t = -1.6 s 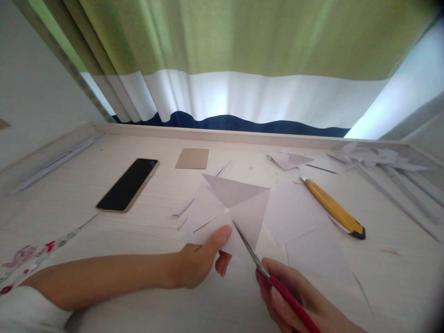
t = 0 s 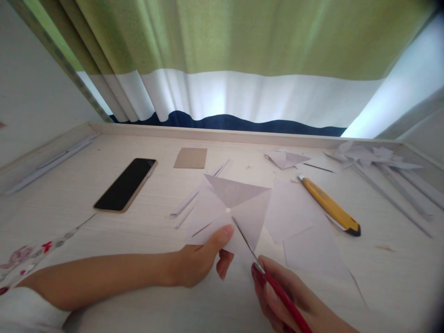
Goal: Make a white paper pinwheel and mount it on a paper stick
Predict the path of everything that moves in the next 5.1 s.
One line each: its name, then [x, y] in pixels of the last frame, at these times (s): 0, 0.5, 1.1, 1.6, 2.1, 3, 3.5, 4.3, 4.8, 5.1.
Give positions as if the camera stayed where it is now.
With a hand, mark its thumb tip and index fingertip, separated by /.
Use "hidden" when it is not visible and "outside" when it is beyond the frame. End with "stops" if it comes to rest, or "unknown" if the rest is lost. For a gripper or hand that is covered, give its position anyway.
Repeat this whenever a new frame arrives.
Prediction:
red-handled scissors: [268, 277] [268, 277] [268, 278] [268, 278] [265, 279] [264, 281] [264, 282] [264, 283] [264, 281] [285, 261]
right hand: [257, 294]/[258, 295] [261, 289]/[261, 302] [259, 299]/[250, 296] [259, 295]/[261, 304] [257, 298]/[240, 291] unknown

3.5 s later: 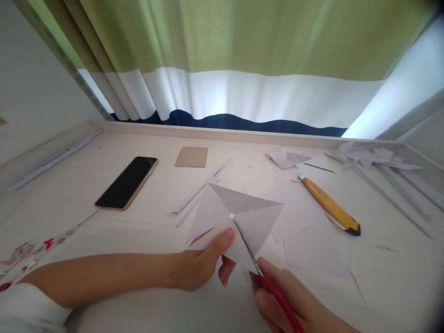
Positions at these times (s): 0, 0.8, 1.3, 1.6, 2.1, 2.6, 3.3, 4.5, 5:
white paper square with diagonal slits: [232, 216] [231, 216] [230, 214] [226, 206] [239, 230] [244, 237] [256, 220] [247, 228] [224, 192]
red-handled scissors: [265, 279] [265, 280] [264, 278] [286, 259] [320, 229] [307, 234] [310, 234] [291, 248] [287, 245]
left hand: [232, 230]/[217, 279] [233, 231]/[217, 280] [231, 227]/[217, 275] [229, 222]/[215, 270] [238, 246]/[221, 270] [243, 260]/[236, 269] [252, 264]/[241, 282] [251, 257]/[231, 288] [231, 215]/[220, 251]
right hand: [253, 314]/[252, 303] [250, 306]/[243, 293] [248, 305]/[258, 296] unknown

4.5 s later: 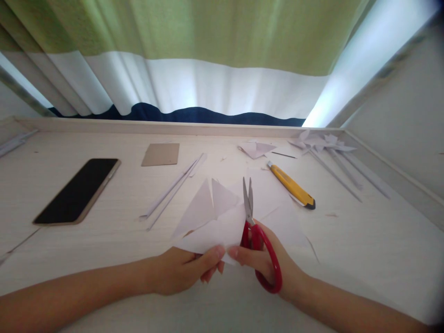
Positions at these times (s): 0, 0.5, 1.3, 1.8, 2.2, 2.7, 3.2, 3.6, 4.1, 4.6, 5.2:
white paper square with diagonal slits: [216, 220] [192, 188] [188, 189] stops
red-handled scissors: [255, 231] [252, 230] [236, 255] stops
left hand: [222, 247]/[205, 281] [200, 211]/[191, 248] [200, 212]/[202, 246] [200, 208]/[195, 252] [200, 210]/[194, 255] [201, 210]/[195, 254] [201, 210]/[193, 256] [201, 210]/[207, 244] [202, 210]/[206, 245] [202, 210]/[207, 243] [201, 209]/[203, 247]
right hand: [231, 249]/[231, 237] [246, 240]/[237, 250] [225, 270]/[225, 276] [226, 265]/[224, 274] [226, 267]/[225, 275] [225, 265]/[225, 274] [226, 264]/[232, 278] [222, 265]/[236, 286] [223, 262]/[236, 280] [223, 265]/[237, 285] [223, 267]/[235, 287]

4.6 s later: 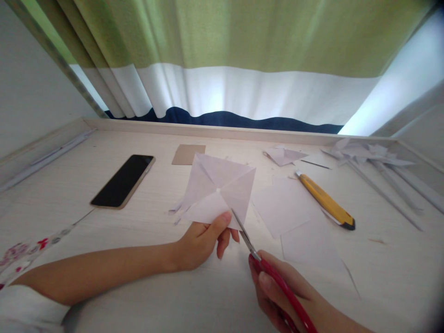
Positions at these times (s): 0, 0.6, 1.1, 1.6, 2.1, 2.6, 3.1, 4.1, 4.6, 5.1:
white paper square with diagonal slits: [218, 191] [217, 190] [217, 191] [219, 194] [219, 194] [219, 194] [219, 194] [222, 199] stops
left hand: [231, 212]/[233, 245] [230, 210]/[229, 248] [232, 213]/[229, 251] [235, 218]/[225, 259] [235, 217]/[225, 260] [234, 216]/[227, 256] [232, 216]/[230, 254] [237, 223]/[234, 260] [238, 226]/[234, 264] [239, 225]/[234, 264]
right hand: [254, 271]/[265, 295] [253, 273]/[261, 296] [256, 274]/[256, 283] [256, 277]/[260, 291] [257, 277]/[257, 287] [258, 281]/[259, 290] [258, 277]/[260, 288] [259, 274]/[260, 289] stops

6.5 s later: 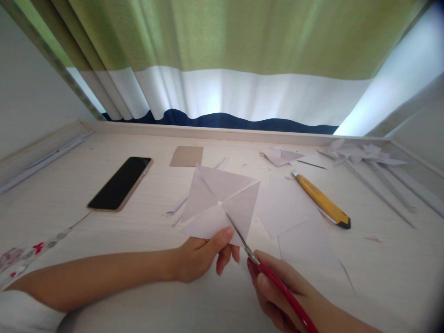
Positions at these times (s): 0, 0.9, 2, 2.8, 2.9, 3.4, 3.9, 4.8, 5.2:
white paper square with diagonal slits: [220, 203] [222, 206] [221, 206] [221, 210] [221, 210] [221, 210] [220, 209] [220, 218] [220, 213]
red-handled scissors: [262, 268] [263, 269] [263, 268] [263, 270] [262, 271] [263, 271] [262, 272] [292, 199] [289, 199]
left hand: [235, 226]/[232, 266] [239, 231]/[227, 272] [241, 231]/[228, 272] [240, 235]/[229, 276] [240, 235]/[229, 276] [239, 236]/[229, 278] [238, 235]/[228, 276] [230, 224]/[226, 264] [240, 236]/[232, 260]
right hand: [253, 277]/[258, 293] [254, 272]/[253, 289] [253, 280]/[254, 290] [253, 281]/[246, 289] [253, 278]/[247, 288] [253, 282]/[250, 295] [252, 279]/[258, 293] [294, 207]/[296, 200] [291, 208]/[296, 197]

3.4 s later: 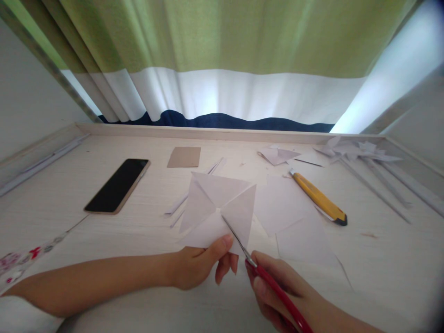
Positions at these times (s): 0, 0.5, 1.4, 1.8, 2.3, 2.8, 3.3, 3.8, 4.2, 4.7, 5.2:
white paper square with diagonal slits: [218, 210] [217, 209] [218, 218] [218, 213] [218, 213] [217, 218] [220, 215] [230, 234] [236, 243] stops
red-handled scissors: [259, 270] [258, 270] [289, 198] [286, 197] [282, 198] [280, 201] stops
left hand: [235, 235]/[227, 278] [234, 234]/[226, 275] [227, 224]/[224, 264] [237, 236]/[230, 260] [234, 301]/[227, 311] [225, 254]/[226, 237] [230, 244]/[224, 230] [226, 263]/[229, 256] [224, 274]/[227, 265] [227, 265]/[229, 257] [227, 260]/[228, 250]
right hand: [249, 281]/[248, 294] [249, 278]/[255, 291] [291, 206]/[293, 199] [288, 206]/[293, 195] [283, 208]/[289, 201] [282, 210]/[287, 202] [280, 211]/[285, 204] [281, 210]/[287, 207] [273, 232]/[268, 219] [260, 318]/[237, 297] [249, 301]/[230, 271]

